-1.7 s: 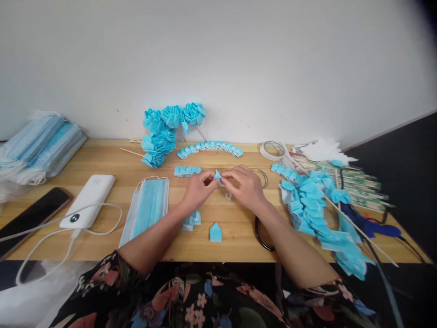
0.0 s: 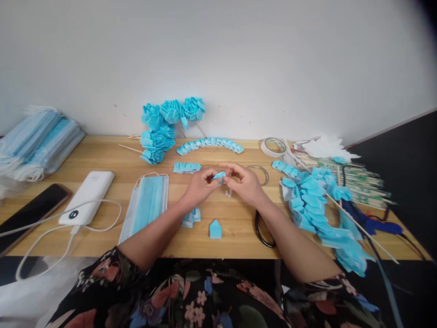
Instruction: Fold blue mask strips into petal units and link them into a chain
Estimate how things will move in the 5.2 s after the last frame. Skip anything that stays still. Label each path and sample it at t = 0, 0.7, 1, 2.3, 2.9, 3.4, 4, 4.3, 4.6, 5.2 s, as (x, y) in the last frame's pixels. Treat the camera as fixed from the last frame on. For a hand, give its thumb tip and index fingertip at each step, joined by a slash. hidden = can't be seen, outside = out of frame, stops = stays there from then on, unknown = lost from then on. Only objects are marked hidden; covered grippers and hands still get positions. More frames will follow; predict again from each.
left hand: (222, 178)/(217, 183) (219, 169)/(218, 180) (225, 177)/(218, 181) (220, 176)/(217, 182) stops
right hand: (225, 178)/(218, 166) (227, 173)/(222, 162) (227, 174)/(222, 162) (225, 174)/(223, 177) stops

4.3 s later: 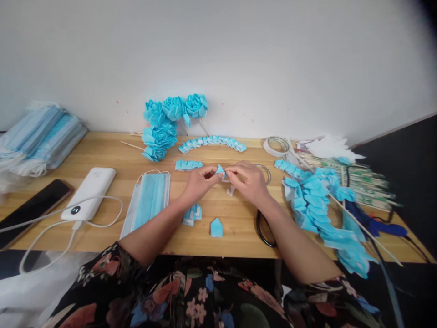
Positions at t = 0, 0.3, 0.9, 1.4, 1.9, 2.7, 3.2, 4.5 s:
left hand: (223, 174)/(220, 179) (223, 175)/(220, 180) (223, 174)/(221, 179) (222, 171)/(219, 176) (215, 168)/(216, 175) (218, 169)/(218, 170) (223, 174)/(222, 175) (224, 174)/(222, 177)
right hand: (228, 172)/(224, 176) (228, 172)/(224, 176) (228, 171)/(225, 175) (236, 165)/(233, 169) (236, 170)/(230, 171) (226, 175)/(221, 175) (226, 175)/(226, 178) (228, 177)/(227, 181)

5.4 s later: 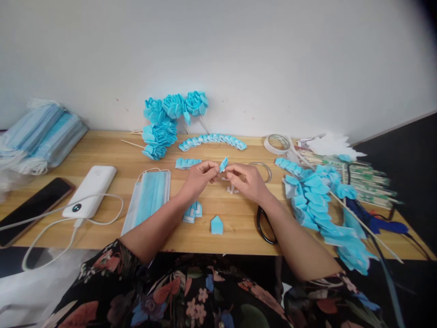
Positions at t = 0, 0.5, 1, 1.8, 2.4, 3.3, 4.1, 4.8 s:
right hand: (228, 174)/(225, 177) (228, 170)/(229, 172) (226, 173)/(233, 178) (229, 170)/(225, 172) (227, 170)/(224, 174) (226, 172)/(223, 175) (226, 171)/(224, 174) (236, 165)/(237, 175)

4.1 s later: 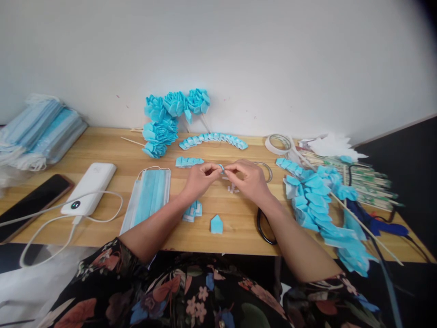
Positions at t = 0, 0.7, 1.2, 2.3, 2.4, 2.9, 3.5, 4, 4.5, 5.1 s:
folded blue mask petal: (222, 169) (220, 159) (229, 168) (231, 173) (231, 173) (229, 178) (226, 182) stops
short chain of blue petals: (189, 161) (189, 161) (189, 161) (192, 166) (192, 166) (207, 176) (208, 183) stops
left hand: (222, 170)/(220, 176) (215, 161)/(214, 169) (223, 170)/(221, 175) (198, 160)/(198, 160) (197, 159)/(198, 161) (219, 168)/(217, 167) (219, 174)/(222, 173) (220, 176)/(222, 175) (223, 177)/(222, 175) (222, 174)/(217, 177)
right hand: (227, 170)/(224, 173) (238, 164)/(238, 174) (238, 161)/(232, 157) (236, 166)/(236, 168) (235, 166)/(235, 169) (232, 170)/(231, 172) (227, 173)/(227, 176) (226, 175)/(227, 178) (226, 174)/(228, 178) (228, 172)/(228, 174)

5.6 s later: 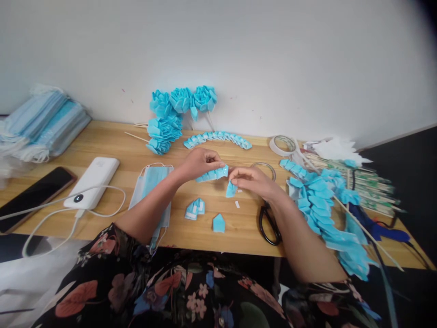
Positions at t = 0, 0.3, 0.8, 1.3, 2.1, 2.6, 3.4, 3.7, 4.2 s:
folded blue mask petal: (231, 189) (227, 186) (228, 184) (231, 183) (231, 182) (231, 182) (235, 165) stops
short chain of blue petals: (212, 174) (214, 176) (214, 171) (214, 179) (215, 181) (217, 183) (220, 172) (221, 174) (221, 169)
left hand: (225, 165)/(218, 169) (227, 166)/(221, 170) (222, 162)/(219, 165) (222, 171)/(220, 175) (224, 172)/(222, 177) (229, 177)/(224, 178) (230, 163)/(225, 167) (230, 163)/(225, 167) (228, 155)/(219, 166)
right hand: (230, 181)/(230, 184) (229, 179)/(228, 182) (230, 177)/(230, 180) (232, 176)/(231, 178) (232, 173)/(232, 176) (231, 173)/(232, 176) (228, 174)/(225, 170) (229, 174)/(226, 172) (231, 171)/(231, 172)

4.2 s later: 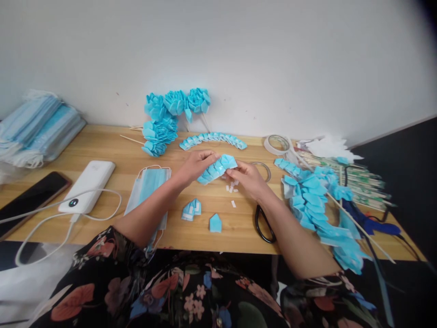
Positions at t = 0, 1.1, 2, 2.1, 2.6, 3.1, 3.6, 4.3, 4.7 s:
folded blue mask petal: (215, 223) (215, 223) (216, 223) (218, 214) (225, 170) (220, 152) (187, 130) (221, 153) (224, 153)
short chain of blue petals: (216, 169) (202, 169) (185, 166) stops
left hand: (222, 155)/(214, 166) (203, 159)/(201, 164) (221, 170)/(229, 170) (221, 168)/(231, 167) (225, 164)/(217, 174) (216, 151)/(212, 158) (183, 130)/(184, 138) (216, 154)/(215, 160) (210, 147)/(212, 157)
right hand: (226, 171)/(226, 172) (216, 189)/(208, 188) (221, 217)/(219, 220) (224, 209)/(221, 211) (229, 165)/(228, 162) (237, 157)/(232, 148) (214, 168)/(207, 169) (218, 159)/(217, 153) (225, 156)/(223, 147)

